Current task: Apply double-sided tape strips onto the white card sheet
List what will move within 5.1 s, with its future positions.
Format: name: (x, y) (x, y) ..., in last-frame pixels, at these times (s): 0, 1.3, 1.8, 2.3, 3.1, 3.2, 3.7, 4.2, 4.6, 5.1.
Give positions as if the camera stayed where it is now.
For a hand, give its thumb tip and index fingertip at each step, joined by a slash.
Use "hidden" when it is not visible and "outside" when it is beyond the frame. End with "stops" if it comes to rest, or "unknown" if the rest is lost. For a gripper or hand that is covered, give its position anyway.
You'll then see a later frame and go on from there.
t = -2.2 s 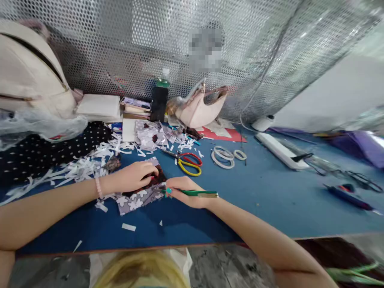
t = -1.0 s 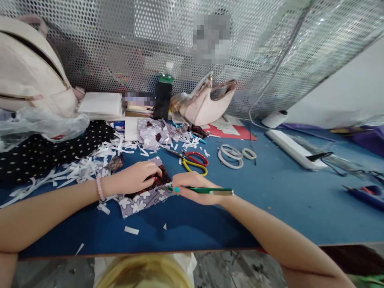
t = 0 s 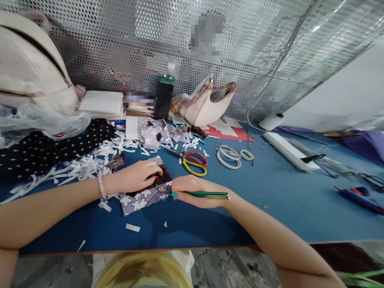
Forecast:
green craft knife: (198, 194) (199, 186) (204, 182) (211, 182) (195, 188) (195, 189) (201, 183) (195, 190) (194, 189) (191, 190)
left hand: (156, 177)/(161, 178) (156, 181)/(164, 167) (156, 180)/(163, 167) (156, 181)/(163, 167) (156, 180)/(164, 169) stops
right hand: (173, 194)/(184, 202) (175, 193)/(171, 195) (180, 190)/(177, 193) (188, 189)/(184, 191) (172, 196)/(168, 195) (172, 195)/(167, 196) (177, 191)/(175, 194) (172, 197)/(167, 198) (171, 195)/(167, 197) (168, 195)/(164, 196)

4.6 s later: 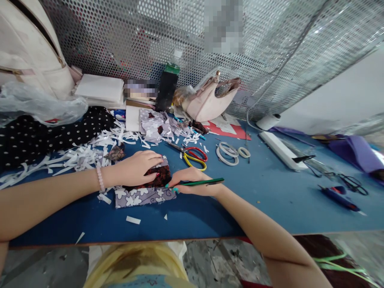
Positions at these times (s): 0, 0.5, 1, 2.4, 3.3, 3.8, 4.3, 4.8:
green craft knife: (196, 183) (193, 184) (194, 184) (195, 204) (196, 205) (198, 210) (197, 206) (196, 209)
right hand: (173, 189)/(168, 190) (170, 189)/(165, 190) (172, 189)/(166, 190) (170, 193)/(170, 202) (172, 194)/(167, 201) (172, 204)/(166, 209) (173, 201)/(165, 203) (171, 217)/(164, 211)

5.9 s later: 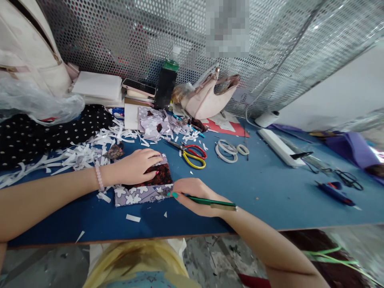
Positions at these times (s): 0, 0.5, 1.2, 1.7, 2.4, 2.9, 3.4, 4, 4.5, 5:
green craft knife: (203, 202) (220, 211) (214, 217) (213, 216) (218, 226) (215, 222) (212, 221) (212, 220) (217, 222) (217, 210)
right hand: (175, 193)/(180, 205) (191, 202)/(185, 210) (187, 204)/(182, 214) (185, 202)/(181, 212) (187, 211)/(179, 214) (186, 206)/(181, 214) (184, 206)/(175, 211) (185, 206)/(176, 210) (189, 208)/(180, 213) (190, 203)/(182, 208)

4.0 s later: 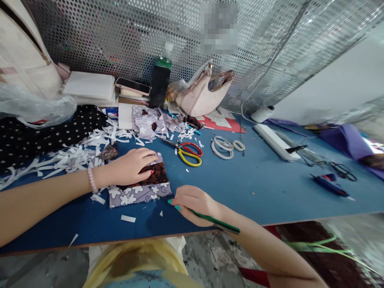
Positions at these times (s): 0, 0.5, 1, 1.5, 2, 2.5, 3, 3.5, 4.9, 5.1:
green craft knife: (206, 218) (210, 219) (210, 207) (189, 182) (197, 177) (210, 179) (212, 194) (188, 201) (191, 205) (197, 208)
right hand: (179, 205)/(170, 209) (183, 207)/(174, 212) (184, 202)/(176, 207) (165, 190)/(159, 191) (174, 184)/(169, 187) (188, 183)/(183, 186) (186, 187)/(183, 193) (165, 191)/(161, 198) (166, 195)/(168, 205) (172, 198)/(173, 209)

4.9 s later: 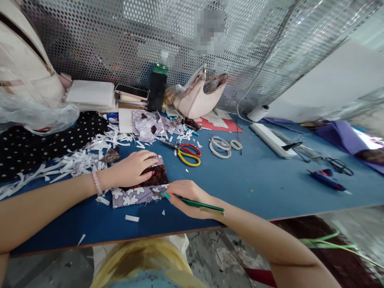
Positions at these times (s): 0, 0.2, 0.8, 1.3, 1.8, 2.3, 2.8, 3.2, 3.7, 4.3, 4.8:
green craft knife: (192, 203) (198, 206) (207, 215) (207, 216) (205, 217) (211, 215) (184, 191) (181, 191) (177, 193) (173, 195) (173, 196)
left hand: (152, 172)/(160, 163) (152, 172)/(160, 163) (152, 172)/(160, 163) (152, 172)/(160, 163) (152, 172)/(160, 163) (152, 175)/(158, 171) (154, 183)/(162, 173) (153, 185)/(163, 172) (149, 187)/(164, 171) stops
right hand: (168, 194)/(170, 204) (173, 197)/(175, 207) (182, 202)/(175, 209) (182, 204)/(174, 209) (180, 204)/(174, 211) (187, 205)/(175, 206) (165, 178)/(157, 181) (163, 182)/(155, 177) (161, 183)/(153, 179) (157, 187)/(149, 181) (156, 191)/(149, 182)

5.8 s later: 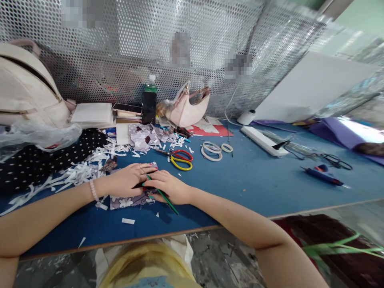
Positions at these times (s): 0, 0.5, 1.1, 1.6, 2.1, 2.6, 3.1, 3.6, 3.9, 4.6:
green craft knife: (166, 199) (166, 199) (165, 189) (166, 180) (174, 173) (181, 172) (180, 173) (180, 177) (180, 179) (174, 180)
purple floral fabric piece with dark red patch: (137, 190) (137, 190) (136, 180) (134, 171) (131, 171) (133, 170) (132, 171) (130, 173) (129, 173) (132, 152)
left hand: (143, 190)/(157, 178) (142, 189)/(158, 178) (145, 180)/(152, 168) (137, 156)/(141, 145) (137, 153)/(139, 137) (137, 151)/(138, 138) (139, 150)/(140, 138) (133, 147)/(136, 143) (132, 144)/(132, 146) (117, 128)/(120, 128)
right hand: (150, 196)/(143, 187) (150, 196)/(143, 187) (152, 188)/(147, 177) (154, 176)/(153, 166) (160, 170)/(161, 161) (167, 164)/(165, 162) (164, 166)/(165, 166) (163, 170)/(164, 171) (163, 171)/(163, 172) (162, 171)/(158, 172)

